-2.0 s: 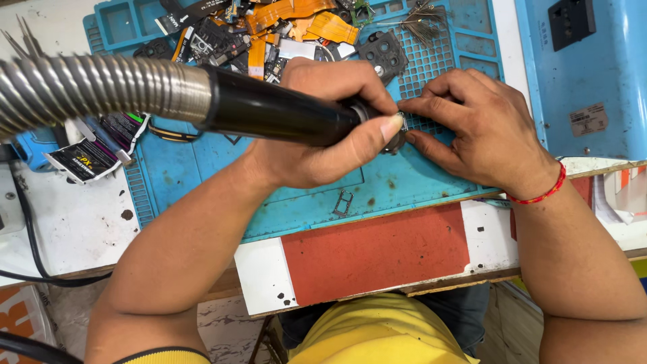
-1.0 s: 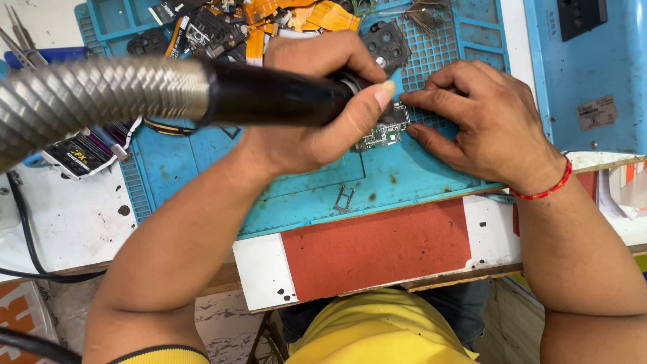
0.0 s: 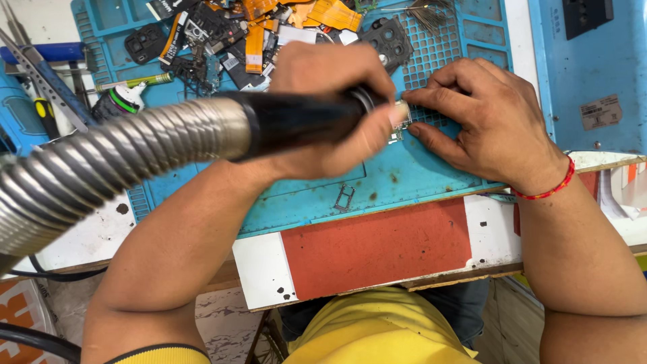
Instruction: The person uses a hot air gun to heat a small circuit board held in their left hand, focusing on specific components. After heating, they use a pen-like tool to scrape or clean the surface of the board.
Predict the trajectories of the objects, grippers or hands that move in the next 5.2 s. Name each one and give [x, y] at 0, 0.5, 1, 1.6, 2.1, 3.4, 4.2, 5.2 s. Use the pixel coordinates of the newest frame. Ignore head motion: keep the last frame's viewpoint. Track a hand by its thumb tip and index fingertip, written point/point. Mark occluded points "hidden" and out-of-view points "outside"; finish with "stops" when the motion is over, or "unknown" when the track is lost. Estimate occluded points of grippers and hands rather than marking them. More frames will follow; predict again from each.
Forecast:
black hot air gun: [315, 117] [315, 129] [307, 128] [307, 115] [308, 120] [279, 102] [305, 116] [399, 314]
small green circuit board: [395, 129] hidden hidden [392, 128] [391, 133] [381, 128] [390, 129] [416, 158]
left hand: [404, 121]/[379, 113] [405, 130]/[378, 121] [403, 117]/[382, 113] [402, 116]/[376, 111] [394, 121]/[371, 113] [388, 87]/[371, 88] [399, 114]/[376, 108] [348, 266]/[332, 222]
right hand: [417, 132]/[413, 100] [417, 132]/[411, 100] [416, 131]/[413, 99] [416, 134]/[412, 101] [412, 132]/[408, 98] [414, 133]/[411, 101] [416, 132]/[410, 101] [415, 193]/[427, 163]

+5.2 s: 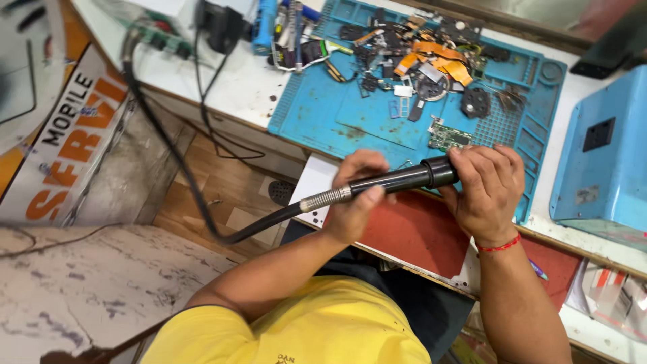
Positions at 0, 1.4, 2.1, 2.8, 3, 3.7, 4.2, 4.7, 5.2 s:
black hot air gun: [417, 177] [187, 51] stops
small green circuit board: [449, 138] [449, 138] [457, 154] [459, 176] [458, 175] [453, 165] [468, 147] [474, 157] [469, 158]
purple toothbrush: [537, 269] [497, 212] [501, 229] [472, 209] [474, 202] [478, 180] [465, 182] [470, 193] [489, 170]
left hand: [380, 188]/[380, 162] [294, 138]/[292, 145] [441, 172]/[436, 138] [434, 191]/[437, 155] [437, 190]/[441, 153] [439, 185]/[442, 151] [447, 171]/[443, 165] [448, 178]/[452, 147] [446, 182]/[451, 139]
right hand: [435, 176]/[452, 150] [500, 229]/[510, 218] [499, 249]/[504, 225] [467, 232]/[463, 198] [475, 228]/[470, 193] [481, 212]/[474, 180] [477, 221]/[467, 186] [478, 224]/[470, 189] [488, 211]/[485, 180]

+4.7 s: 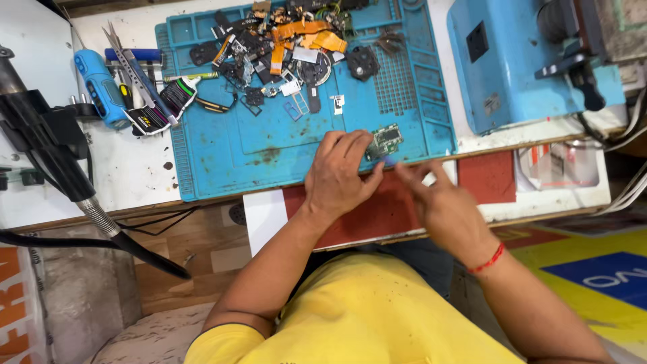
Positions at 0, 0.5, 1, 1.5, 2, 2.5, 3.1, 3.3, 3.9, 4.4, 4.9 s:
purple toothbrush: [399, 169] [407, 141] [390, 166] [407, 158] [411, 151] [385, 166] [406, 139] [409, 142] [394, 166] [405, 146] [397, 153]
left hand: [375, 162]/[366, 133] [375, 165]/[362, 125] [373, 161]/[365, 125] [375, 154]/[367, 123] [372, 161]/[365, 121] [373, 162]/[364, 122] [377, 162]/[375, 160] [377, 162]/[373, 160] [377, 159]/[374, 123] [371, 161]/[366, 123] [370, 160]/[366, 120]
right hand: [419, 190]/[400, 162] [423, 176]/[409, 149] [417, 194]/[397, 167] [419, 173]/[402, 142] [426, 185]/[411, 155] [409, 184]/[399, 155] [418, 181]/[409, 148] [417, 177]/[407, 142] [411, 188]/[395, 158] [410, 176]/[398, 147] [404, 183]/[393, 154]

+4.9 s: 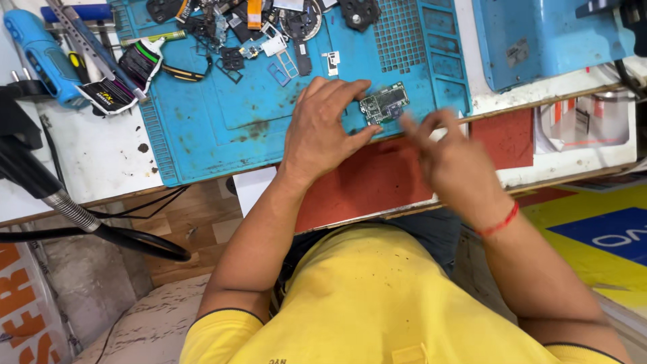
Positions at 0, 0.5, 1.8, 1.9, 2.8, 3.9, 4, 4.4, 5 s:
purple toothbrush: [407, 121] [405, 128] [411, 102] [427, 122] [410, 116] [415, 112] [394, 131] [386, 132] [406, 116]
right hand: [415, 156]/[403, 124] [431, 161]/[410, 127] [430, 141]/[418, 114] [436, 146]/[425, 118] [432, 155]/[410, 123] [417, 151]/[408, 114] [414, 156]/[403, 126] [407, 158]/[392, 126] [416, 150]/[406, 116]

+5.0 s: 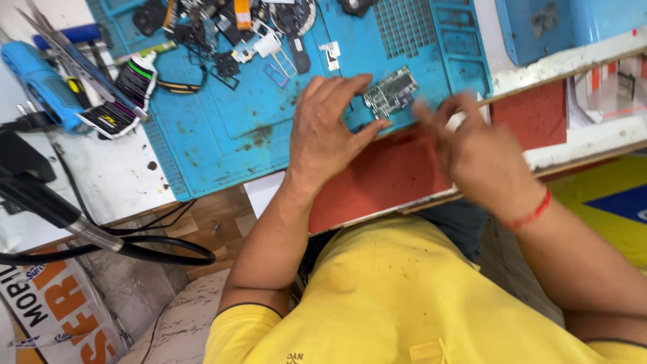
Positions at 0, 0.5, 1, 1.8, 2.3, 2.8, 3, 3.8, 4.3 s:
small green circuit board: [390, 93] [398, 102] [394, 97] [399, 100] [402, 100] [400, 101] [400, 108] [393, 120] [384, 119]
purple toothbrush: [420, 108] [410, 130] [427, 90] [428, 111] [407, 110] [429, 126] [413, 138] [435, 124] [426, 122]
left hand: [386, 129]/[370, 81] [389, 129]/[373, 83] [391, 129]/[376, 84] [390, 131]/[376, 87] [393, 135]/[375, 83] [393, 132]/[379, 83] [390, 130]/[381, 86] [382, 147]/[379, 111] [375, 146]/[371, 142]
right hand: [434, 145]/[419, 109] [435, 152]/[416, 119] [440, 131]/[427, 97] [447, 152]/[431, 119] [451, 149]/[417, 115] [452, 153]/[422, 111] [436, 163]/[418, 128] [444, 159]/[435, 126] [443, 161]/[425, 123]

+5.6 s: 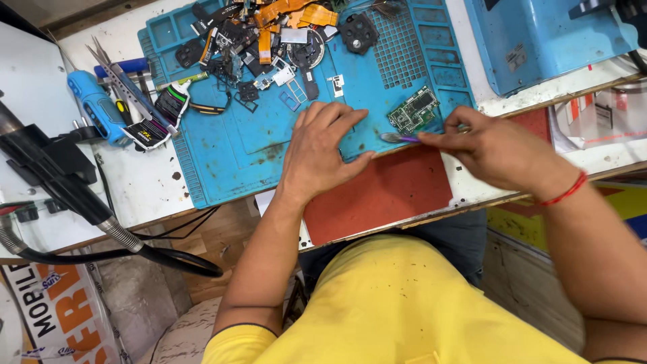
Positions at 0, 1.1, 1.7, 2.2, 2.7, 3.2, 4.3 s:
small green circuit board: [413, 110] [416, 113] [359, 135] [361, 131] [369, 132] [375, 125] [368, 130]
purple toothbrush: [416, 140] [445, 159] [379, 128] [393, 144] [400, 136] [403, 130] [400, 127]
left hand: [368, 156]/[363, 110] [408, 142]/[395, 111] [365, 160]/[350, 122] [363, 156]/[349, 121] [371, 158]/[355, 121] [374, 158]/[355, 128] [371, 157]/[352, 130]
right hand: [449, 146]/[410, 135] [456, 184]/[450, 158] [404, 168]/[387, 137] [411, 164]/[384, 133] [423, 172]/[401, 140] [427, 165]/[405, 135] [416, 159]/[394, 131]

